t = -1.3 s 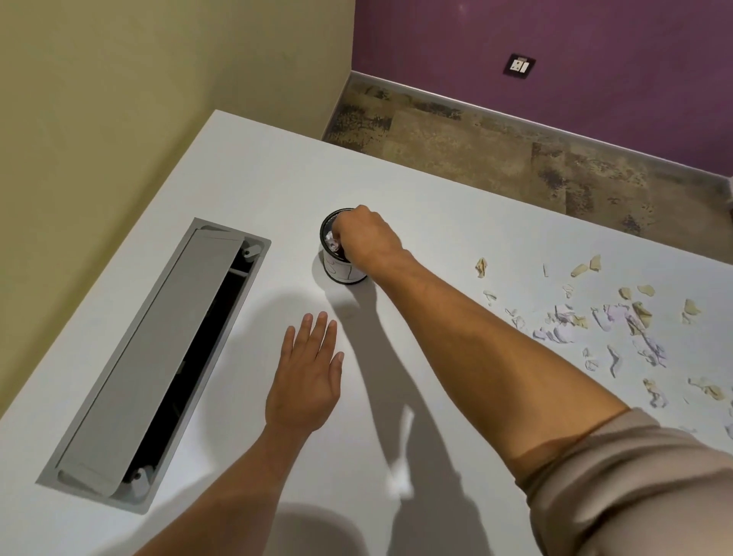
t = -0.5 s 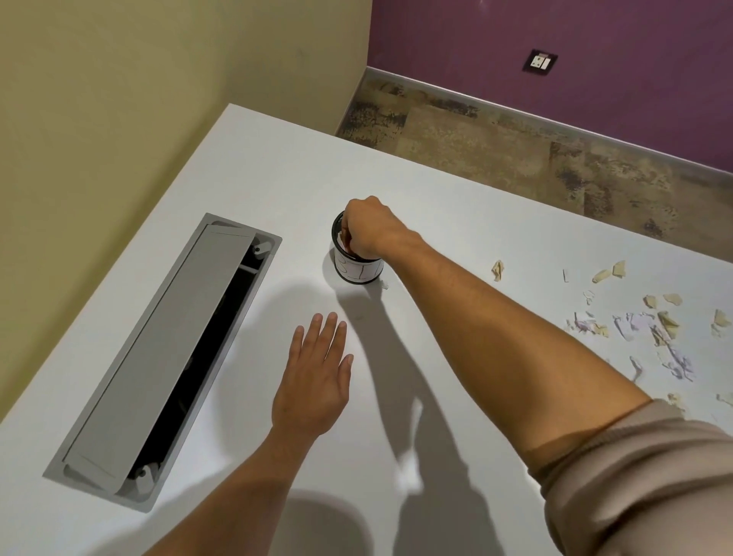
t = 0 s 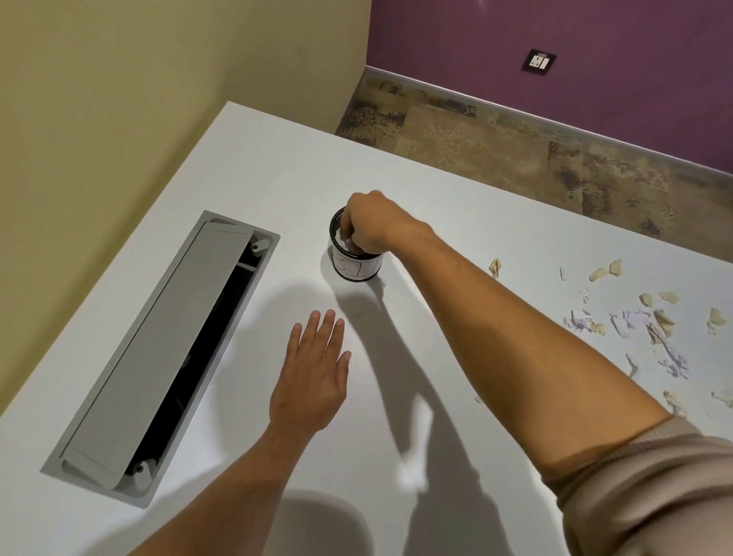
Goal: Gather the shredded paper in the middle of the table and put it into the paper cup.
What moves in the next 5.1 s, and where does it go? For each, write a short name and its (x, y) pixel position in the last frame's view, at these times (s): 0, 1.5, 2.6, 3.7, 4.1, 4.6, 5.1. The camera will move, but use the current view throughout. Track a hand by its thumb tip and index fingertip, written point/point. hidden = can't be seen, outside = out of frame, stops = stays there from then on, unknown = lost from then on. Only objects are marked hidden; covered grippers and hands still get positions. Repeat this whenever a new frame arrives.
bunch of shredded paper: (345, 238) (361, 234) stops
left hand: (342, 353)/(336, 322) (343, 352)/(336, 320) (341, 355)/(333, 329) outside outside outside outside
right hand: (359, 231)/(348, 227) (371, 319)/(366, 321) (477, 321)/(472, 290) outside outside outside outside/(665, 527)

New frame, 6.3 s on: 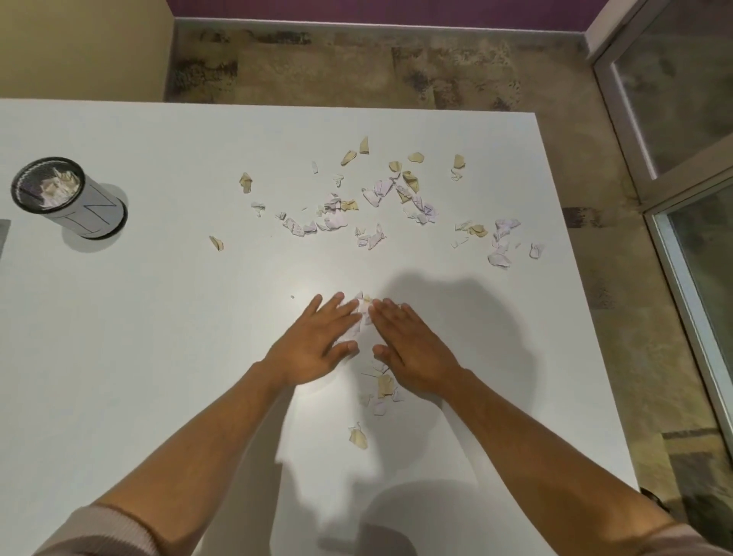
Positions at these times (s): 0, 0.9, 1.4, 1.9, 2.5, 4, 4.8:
bunch of shredded paper: (359, 312) (365, 419) (365, 415) (361, 413) (320, 404) (74, 182) (75, 180)
bunch of shredded paper: (384, 387) (377, 414) (378, 413) (378, 402) (377, 398) (184, 314) (170, 313)
left hand: (358, 342)/(360, 310) (374, 447)/(367, 376) (363, 438)/(367, 385) (353, 417)/(362, 420) (312, 402)/(325, 404) (49, 181)/(53, 171) (55, 181)/(64, 177)
right hand: (377, 342)/(375, 306) (372, 434)/(378, 374) (375, 430)/(370, 382) (387, 424)/(375, 408) (375, 404)/(375, 408) (194, 320)/(189, 318) (179, 315)/(177, 315)

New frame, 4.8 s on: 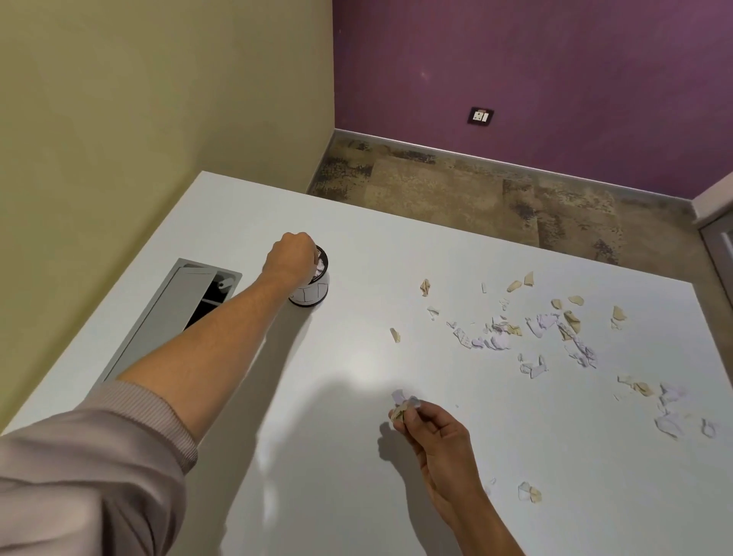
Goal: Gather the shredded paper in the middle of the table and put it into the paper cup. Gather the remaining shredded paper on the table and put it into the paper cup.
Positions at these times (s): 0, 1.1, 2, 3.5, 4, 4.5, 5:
bunch of shredded paper: (317, 264) (301, 267) stops
bunch of shredded paper: (402, 409) (356, 341) (305, 261) stops
left hand: (307, 263)/(309, 260) (299, 392)/(292, 367) (298, 393)/(289, 364) (301, 399)/(296, 378) outside/(426, 497) outside/(475, 544) (516, 491)/(485, 439)
right hand: (408, 413)/(398, 409) (356, 340)/(353, 338) (318, 259)/(305, 246) (416, 345)/(391, 319) outside/(579, 527) outside (580, 535)/(599, 492)

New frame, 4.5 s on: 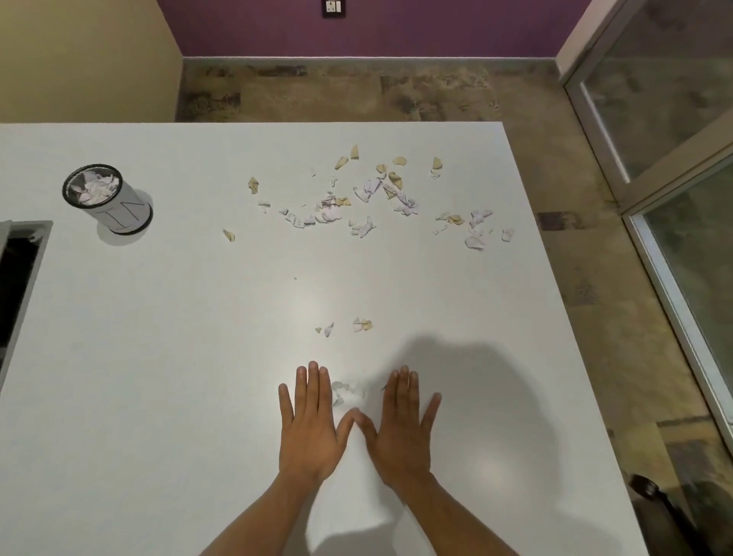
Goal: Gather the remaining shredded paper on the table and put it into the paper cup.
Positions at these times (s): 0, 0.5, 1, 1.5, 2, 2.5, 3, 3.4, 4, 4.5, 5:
bunch of shredded paper: (321, 212) (321, 212) (321, 212) (321, 212) (321, 212) (325, 212) (332, 224) (361, 240) (347, 291) (344, 303) (340, 295)
bunch of shredded paper: (475, 227) (475, 227) (475, 227) (475, 227) (475, 227) (449, 227) (397, 226) (373, 249) (379, 293) (356, 308) (362, 294)
left hand: (353, 410)/(320, 373) (331, 320)/(311, 292) (308, 301)/(284, 279) (301, 298)/(288, 277) (272, 229)/(242, 222) (302, 204)/(286, 189) (319, 200)/(308, 184) (358, 239)/(361, 225) (355, 323)/(335, 270) (344, 307)/(352, 303) (327, 300)/(329, 307)
right hand: (359, 411)/(396, 381) (392, 336)/(413, 304) (342, 369)/(376, 333) (328, 310)/(353, 277) (455, 242)/(481, 231) (437, 218)/(461, 201) (411, 204)/(424, 189) (379, 241)/(375, 222) (380, 294)/(403, 262) (367, 302)/(358, 297) (371, 294)/(368, 299)

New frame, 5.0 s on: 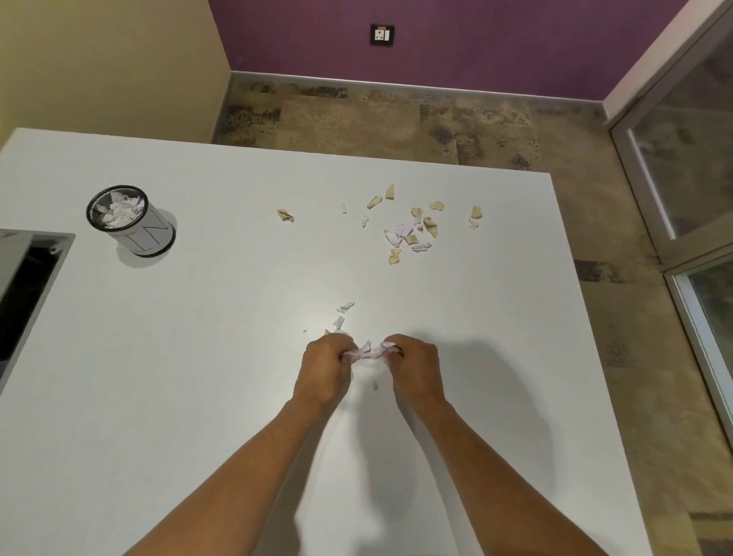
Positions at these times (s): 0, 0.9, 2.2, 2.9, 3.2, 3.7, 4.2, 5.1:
bunch of shredded paper: (357, 352) (117, 216) (136, 209) (114, 208) (114, 208) (114, 208) hidden hidden
bunch of shredded paper: (381, 350) (288, 319) (240, 312) (213, 280) (189, 241) (138, 177) (119, 214) (127, 216)
left hand: (343, 357)/(345, 365) (140, 228)/(123, 222) (119, 205)/(132, 205) (66, 264)/(88, 241) (147, 326)/(152, 306) stops
right hand: (392, 356)/(389, 364) (275, 312)/(275, 310) (219, 308)/(213, 300) (187, 279)/(181, 280) (160, 239)/(155, 235) (117, 184)/(114, 179) (117, 211)/(98, 206) (118, 212)/(118, 202)

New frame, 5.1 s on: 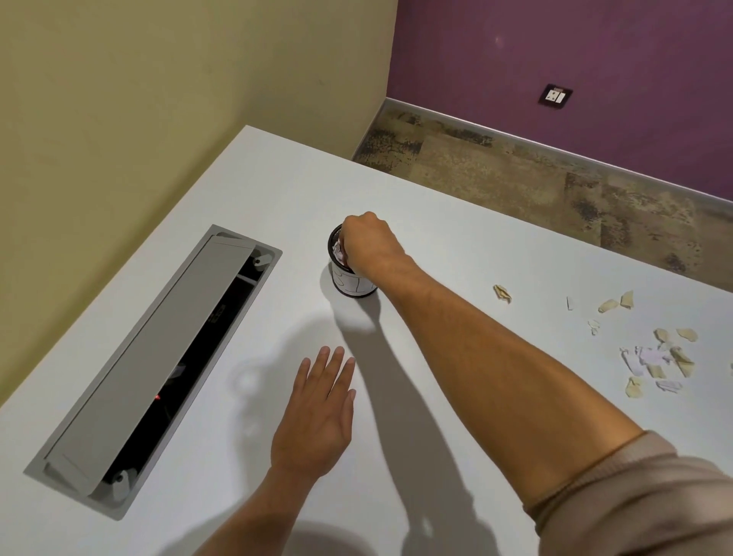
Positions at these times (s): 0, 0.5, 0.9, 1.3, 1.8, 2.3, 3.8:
left hand: (349, 390)/(349, 360) (349, 391)/(349, 361) (349, 391)/(349, 360) (349, 391)/(347, 361) (345, 393)/(342, 366) (487, 522)/(468, 466) (554, 326)/(511, 294)
right hand: (352, 251)/(350, 238) (358, 240)/(347, 231) (357, 253)/(354, 239) (370, 246)/(355, 240) (481, 360)/(464, 343) outside outside

